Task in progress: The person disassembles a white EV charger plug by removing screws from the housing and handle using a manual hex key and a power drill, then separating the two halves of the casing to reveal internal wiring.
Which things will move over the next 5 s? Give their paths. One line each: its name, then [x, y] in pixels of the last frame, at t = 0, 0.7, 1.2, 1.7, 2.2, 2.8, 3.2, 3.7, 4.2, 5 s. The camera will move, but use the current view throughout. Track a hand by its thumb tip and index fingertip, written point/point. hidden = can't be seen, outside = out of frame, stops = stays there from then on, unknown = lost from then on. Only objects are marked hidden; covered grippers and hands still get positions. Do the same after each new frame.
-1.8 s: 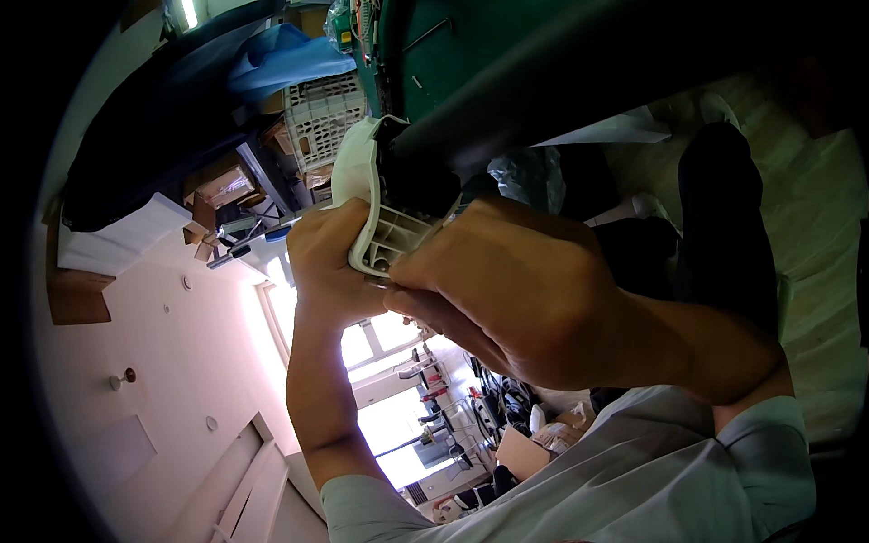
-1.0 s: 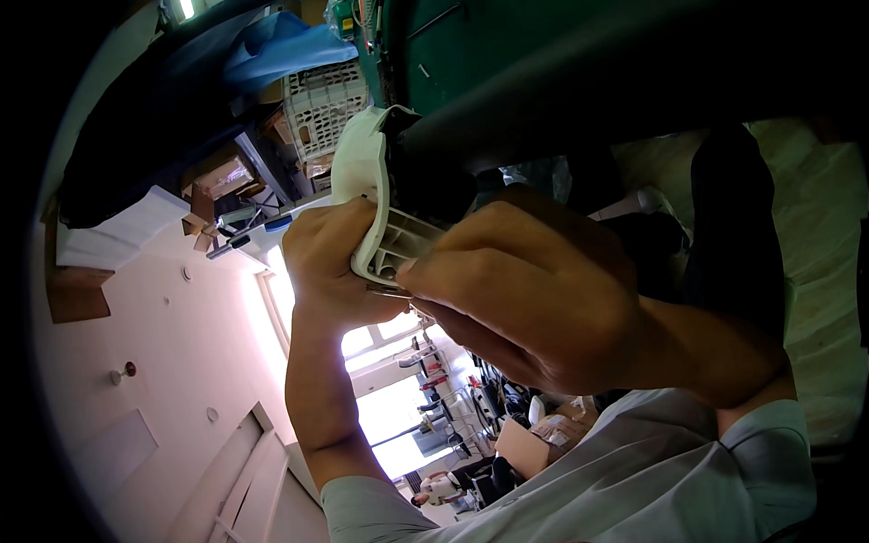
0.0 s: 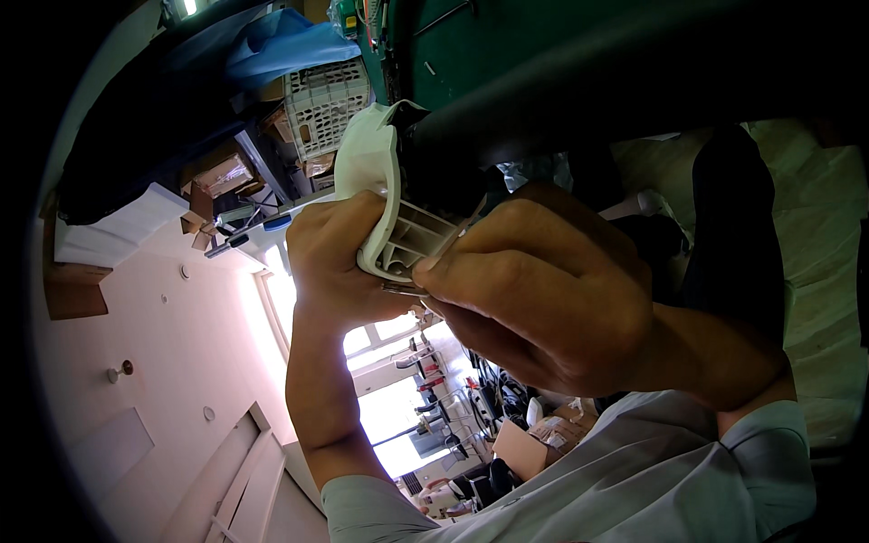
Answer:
white EV charger plug with black cable: [379, 187] [378, 189] [401, 172] [418, 161] [412, 150] [392, 168] [378, 190] [389, 185] [396, 179] [392, 178]
small silver hex key: [405, 291] [412, 291] [470, 270] [525, 240] [550, 215] [573, 216] [589, 217] [609, 219] hidden hidden
left hand: [435, 263]/[403, 217] [438, 264]/[404, 218] [472, 239]/[444, 222] [509, 229]/[479, 207] [521, 218]/[498, 187] [528, 244]/[493, 209] [506, 239]/[475, 203] [517, 240]/[498, 233] [528, 239]/[504, 230] [526, 245]/[517, 233]
right hand: [435, 299]/[425, 275] [437, 300]/[442, 282] [509, 287]/[530, 300] [538, 265]/[586, 279] [566, 242]/[597, 241] [596, 211]/[585, 217] [594, 200]/[604, 206] [599, 264]/[618, 245] [547, 236]/[599, 291] [550, 238]/[592, 294]

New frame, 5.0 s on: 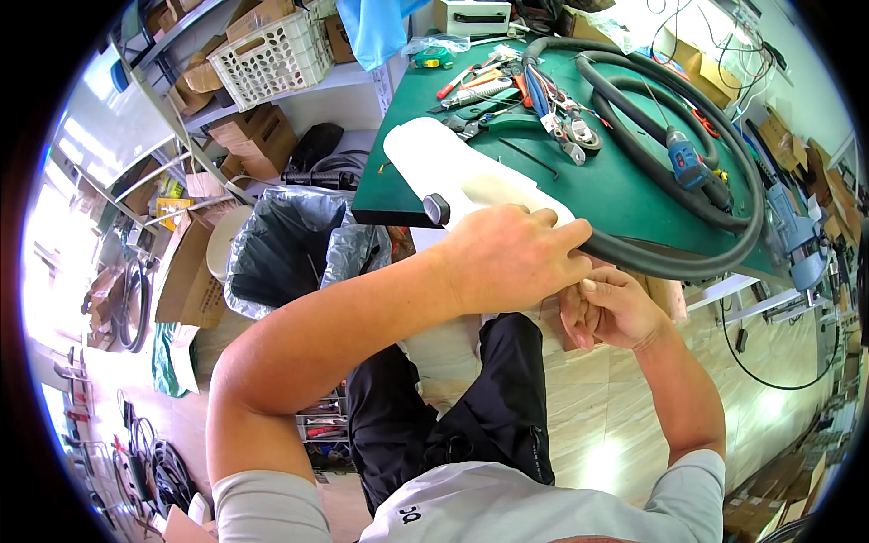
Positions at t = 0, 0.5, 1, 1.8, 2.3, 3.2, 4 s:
white EV charger plug with black cable: [470, 181] [468, 183] [468, 182] [471, 182] [477, 183] [493, 186] [482, 185]
small silver hex key: hidden hidden hidden hidden hidden [554, 273] [571, 280]
left hand: [549, 277]/[556, 268] [547, 280]/[551, 269] [548, 276]/[556, 267] [548, 275]/[561, 260] [538, 271]/[551, 261] [531, 267]/[548, 258] [543, 271]/[546, 260]
right hand: [583, 275]/[573, 310] [567, 290]/[564, 316] [573, 278]/[564, 299] [572, 275]/[563, 283] [582, 273]/[563, 321] [568, 266]/[540, 306] [563, 289]/[543, 317]

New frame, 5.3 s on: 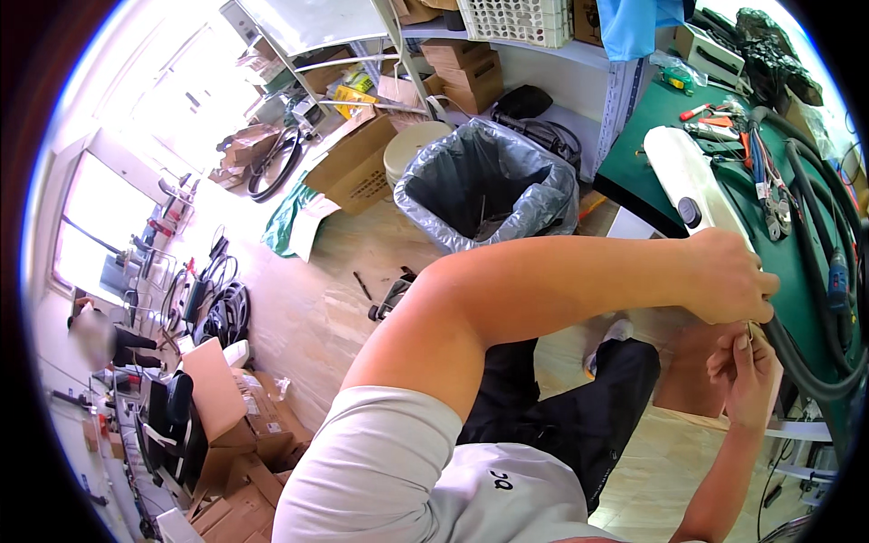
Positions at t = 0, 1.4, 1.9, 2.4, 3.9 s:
white EV charger plug with black cable: [698, 198] [714, 211] [713, 215] [713, 215] [718, 223]
small silver hex key: [750, 330] [743, 309] hidden hidden [744, 310]
left hand: [735, 314]/[743, 312] [721, 313]/[752, 261] [717, 308]/[713, 294] [725, 323]/[729, 328] [742, 290]/[744, 304]
right hand: [744, 330]/[722, 344] [749, 315]/[747, 311] [753, 309]/[757, 312] [753, 311]/[757, 308] [738, 318]/[733, 324]

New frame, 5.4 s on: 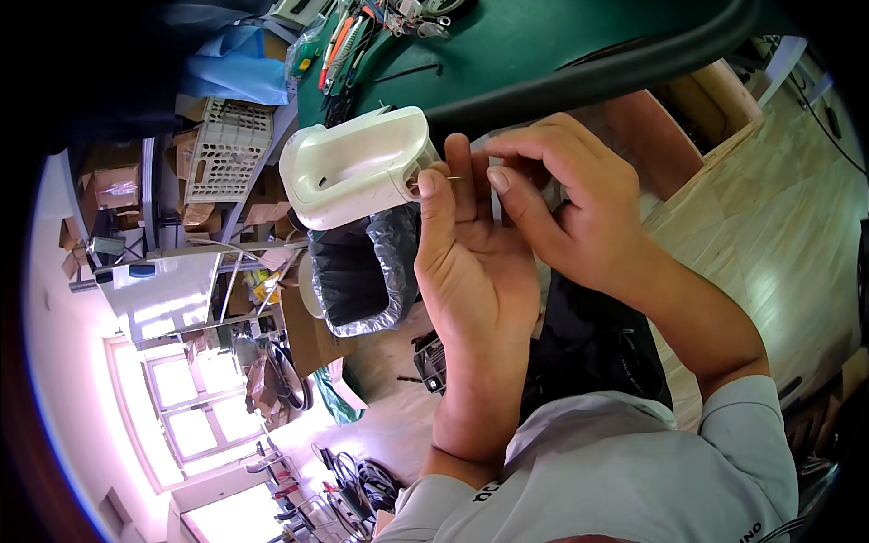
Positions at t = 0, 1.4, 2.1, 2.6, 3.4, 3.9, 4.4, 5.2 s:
white EV charger plug with black cable: [358, 167] [361, 155] [328, 169] [341, 178] [357, 171] [357, 165] [362, 166] [362, 158]
small silver hex key: [448, 178] [429, 177] [426, 196] [424, 210] [451, 208] [446, 205] [451, 194] [463, 173]
left hand: [415, 184]/[443, 152] [394, 207]/[373, 158] [379, 205]/[361, 181] [386, 212]/[366, 189] [403, 209]/[387, 184] [407, 204]/[394, 173] [424, 212]/[395, 176] [413, 220]/[368, 202]
right hand: [485, 185]/[496, 158] [462, 193]/[464, 169] [446, 200]/[460, 181] [438, 235]/[445, 191] [460, 216]/[432, 216] [481, 223]/[466, 182] [467, 199]/[465, 164] [493, 179]/[481, 163]

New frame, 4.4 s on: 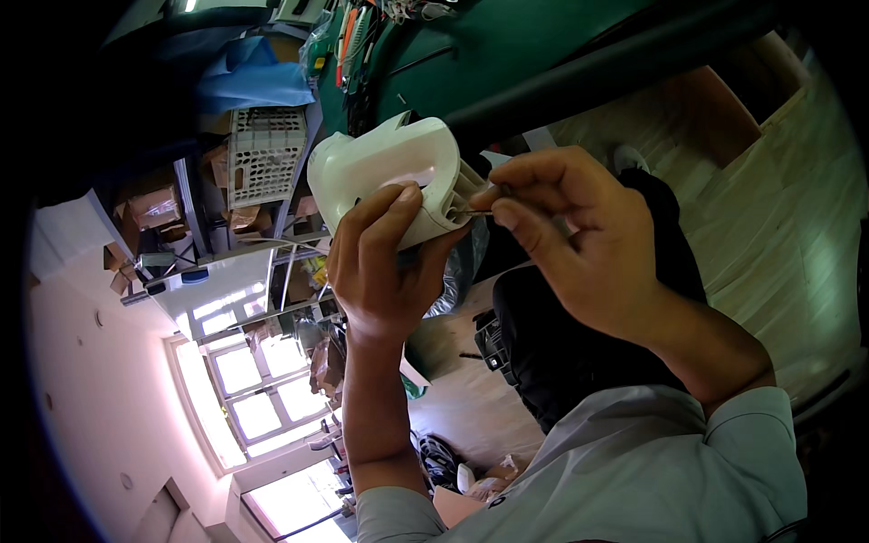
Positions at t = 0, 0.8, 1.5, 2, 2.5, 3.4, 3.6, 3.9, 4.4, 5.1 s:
white EV charger plug with black cable: [386, 176] [385, 167] [385, 167] [385, 167] [385, 167] [385, 167] [385, 167] [385, 167] [380, 172] [353, 189]
small silver hex key: [477, 213] [478, 193] [475, 192] [486, 203] [496, 190] [488, 197] [493, 207] [473, 205] [445, 205] [499, 226]
left hand: [457, 222]/[415, 193] [443, 237]/[388, 229] [482, 199]/[511, 180] [459, 175]/[498, 186] [461, 192]/[487, 150] [469, 190]/[482, 158] [470, 195]/[479, 163] [466, 193]/[477, 158] [350, 244]/[422, 208] [320, 235]/[373, 184]
right hand: [496, 216]/[488, 176] [526, 186]/[509, 171] [517, 169]/[508, 146] [547, 191]/[521, 181] [539, 188]/[552, 172] [547, 190]/[543, 158] [517, 187]/[531, 171] [504, 197]/[516, 192] [501, 212]/[469, 180] [469, 255]/[470, 215]

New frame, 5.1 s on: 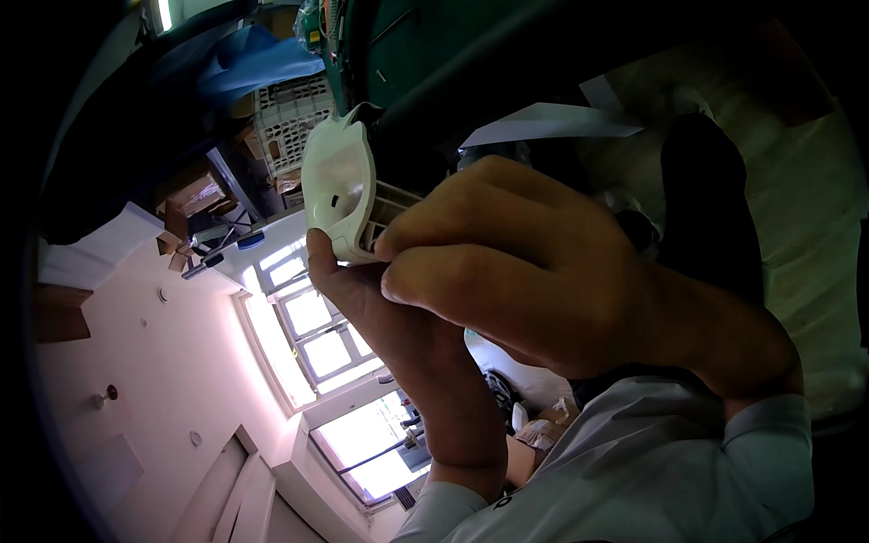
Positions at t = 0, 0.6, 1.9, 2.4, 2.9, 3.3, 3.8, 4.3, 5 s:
white EV charger plug with black cable: [345, 187] [362, 191] [418, 236] [569, 210] [611, 211] [595, 223] [603, 221] [594, 221] [608, 234]
small silver hex key: [456, 263] [513, 281] hidden hidden outside stops
left hand: [307, 253]/[356, 187] [317, 245]/[364, 180] [382, 308]/[421, 242] [542, 242]/[573, 202] [587, 237]/[615, 204] [571, 249]/[605, 213] [581, 253]/[618, 218] [542, 260]/[596, 231] [548, 290]/[597, 255]
right hand: [418, 302]/[397, 276] [525, 227]/[529, 169] [719, 216]/[685, 198] outside unknown

